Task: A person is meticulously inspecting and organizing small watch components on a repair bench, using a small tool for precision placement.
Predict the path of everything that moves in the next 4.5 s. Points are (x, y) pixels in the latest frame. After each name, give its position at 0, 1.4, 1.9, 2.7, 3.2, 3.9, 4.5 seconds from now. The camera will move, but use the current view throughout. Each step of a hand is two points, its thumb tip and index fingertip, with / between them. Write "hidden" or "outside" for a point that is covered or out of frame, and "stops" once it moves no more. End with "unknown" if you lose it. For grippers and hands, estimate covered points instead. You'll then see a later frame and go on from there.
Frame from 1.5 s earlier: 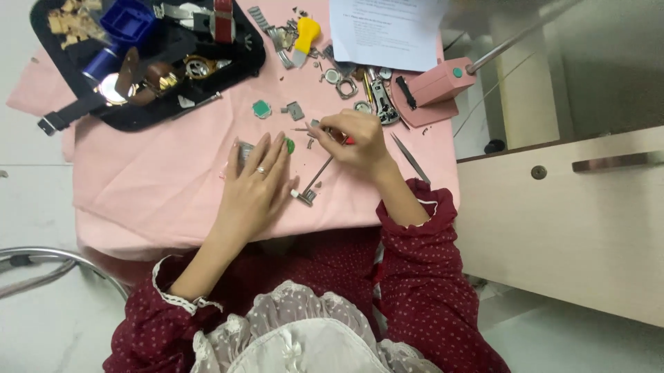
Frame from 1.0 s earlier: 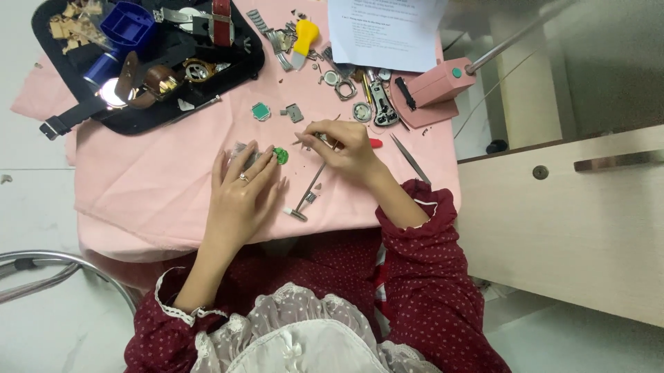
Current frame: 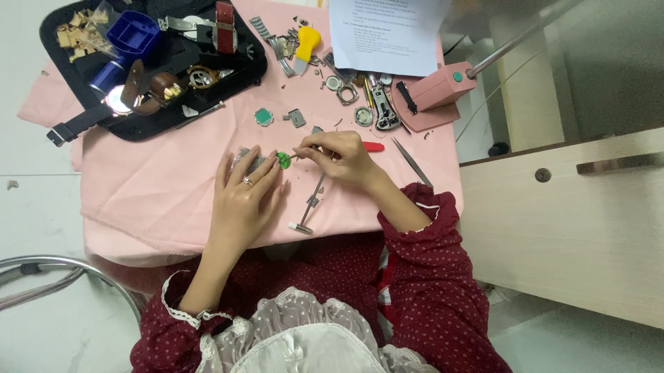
small metal watchmaker's hammer: (312, 200) (312, 200) (312, 200) (312, 200) (312, 200) (312, 200) (306, 158)
left hand: (282, 183)/(281, 163) (282, 183)/(281, 163) (282, 183)/(281, 163) (282, 183)/(281, 164) (282, 184)/(282, 163) (291, 169)/(294, 155) (281, 159)/(284, 152)
right hand: (298, 149)/(299, 150) (298, 149)/(298, 150) (298, 149)/(299, 150) (297, 146)/(298, 150) (297, 147)/(296, 150) (290, 151)/(289, 150) (324, 135)/(323, 125)

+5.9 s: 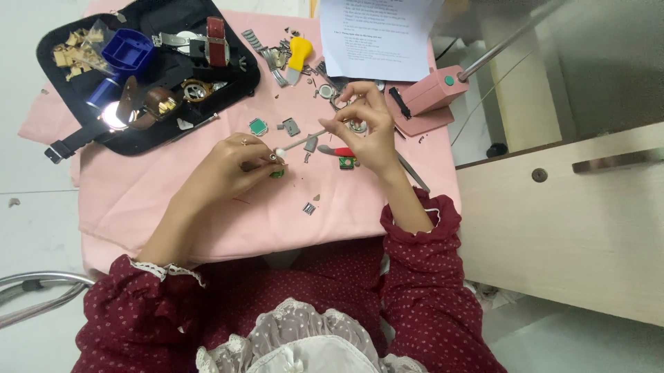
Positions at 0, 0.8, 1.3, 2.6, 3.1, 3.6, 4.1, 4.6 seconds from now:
round green circuit board: (277, 172) (277, 172) (277, 172) (277, 172) (272, 173) (263, 123) (302, 49) (323, 54)
small metal watchmaker's hammer: (306, 139) (305, 136) (286, 133) (314, 187) stops
thin metal pin tool: (273, 157) (265, 156) hidden (290, 152) (295, 156) (298, 124) (362, 31) hidden
left hand: (278, 169)/(276, 164) (277, 168)/(273, 163) (271, 154)/(266, 147) (257, 173)/(260, 139) (266, 189)/(265, 169) (275, 137)/(257, 129) (317, 87)/(296, 1) (331, 101)/(316, 17)
right hand: (322, 121)/(333, 124) (320, 117)/(329, 123) (300, 135)/(306, 130) (293, 154)/(296, 144) (284, 156)/(284, 156) (308, 124)/(309, 120) (372, 42)/(364, 3) (352, 86)/(345, 43)

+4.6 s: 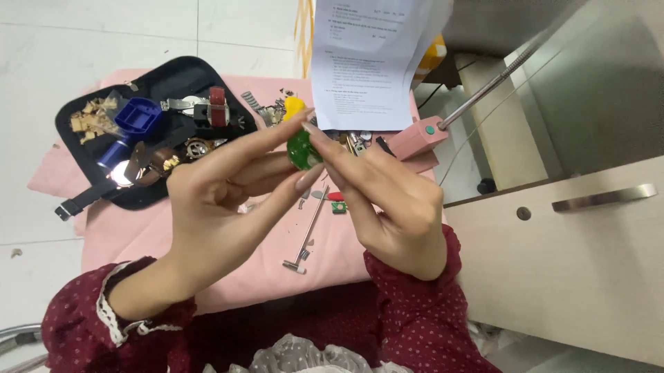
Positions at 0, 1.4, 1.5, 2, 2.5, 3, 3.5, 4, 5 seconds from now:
round green circuit board: (303, 150) (288, 162) (288, 162) (286, 159) (282, 161) (278, 158) (278, 149) (273, 148) (268, 143)
left hand: (314, 179)/(298, 118) (303, 185)/(271, 143) (303, 187)/(271, 142) (302, 183)/(270, 142) (299, 182)/(263, 149) (297, 178)/(260, 146) (273, 192)/(255, 145) (265, 164)/(252, 143) (246, 144)/(254, 142)
right hand: (332, 166)/(322, 138) (313, 177)/(308, 150) (312, 177)/(307, 150) (312, 173)/(306, 148) (312, 173)/(300, 148) (306, 174)/(298, 146) (303, 162)/(304, 137) (308, 173)/(297, 140) (297, 161)/(286, 138)

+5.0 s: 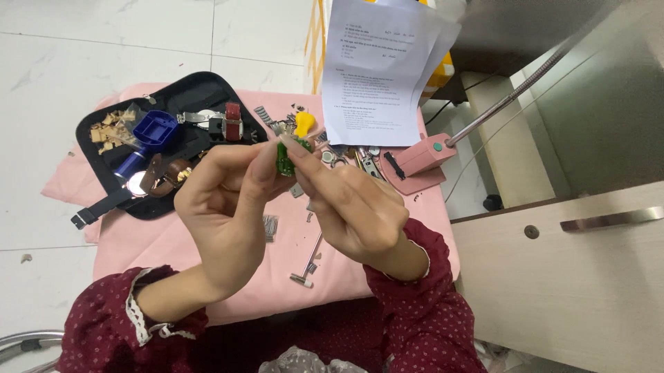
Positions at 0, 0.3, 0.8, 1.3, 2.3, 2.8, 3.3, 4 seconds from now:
left hand: (267, 159)/(273, 157) (266, 161)/(270, 159) (273, 156)/(275, 158) (283, 173)/(288, 136) (269, 174)/(279, 138) (265, 179)/(278, 146) (272, 179)/(284, 149) (263, 175)/(283, 146)
right hand: (313, 177)/(305, 155) (313, 179)/(299, 159) (322, 170)/(309, 151) (310, 177)/(307, 156) (306, 186)/(297, 162) (301, 185)/(295, 167) stops

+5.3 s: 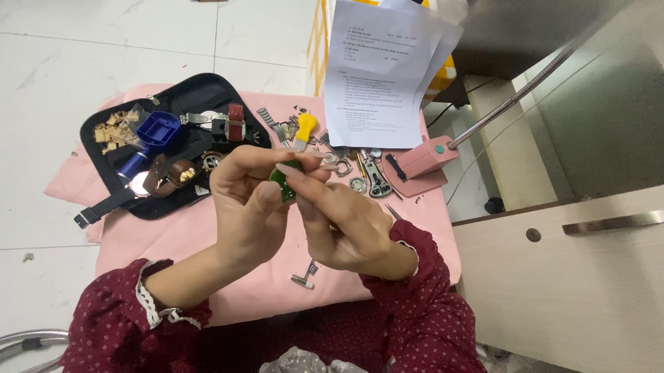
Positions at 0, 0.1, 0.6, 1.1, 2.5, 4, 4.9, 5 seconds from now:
round green circuit board: (285, 180) (285, 178) (284, 174) (286, 177) (286, 171) (291, 174) (290, 151) (288, 150)
left hand: (278, 185)/(291, 153) (276, 179)/(289, 149) (266, 181)/(283, 155) (274, 193)/(284, 158) (277, 182)/(282, 150) (290, 192)/(290, 157) (292, 171)/(286, 132) (292, 166)/(286, 130)
right hand: (307, 193)/(292, 180) (306, 192)/(291, 176) (301, 187)/(298, 171) (302, 193)/(299, 172) (309, 189)/(305, 170) (317, 189)/(312, 171) (310, 167)/(314, 155) (305, 168)/(312, 160)

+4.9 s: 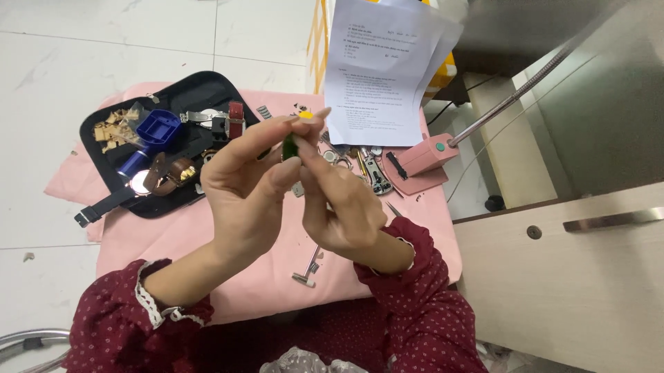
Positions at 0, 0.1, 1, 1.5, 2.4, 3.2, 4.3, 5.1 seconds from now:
round green circuit board: (289, 148) (287, 147) (278, 187) (282, 190) (282, 194) (279, 196) (280, 197) (290, 205)
left hand: (292, 168)/(286, 129) (292, 163)/(286, 127) (281, 204)/(266, 149) (290, 200)/(282, 169) (287, 208)/(284, 174) (286, 212)/(282, 178) (287, 215)/(283, 182) (296, 218)/(292, 185)
right hand: (310, 165)/(314, 152) (305, 165)/(312, 157) (297, 204)/(297, 180) (293, 198)/(287, 188) (302, 206)/(294, 197) (295, 208)/(284, 200) (296, 211)/(287, 203) (301, 211)/(295, 199)

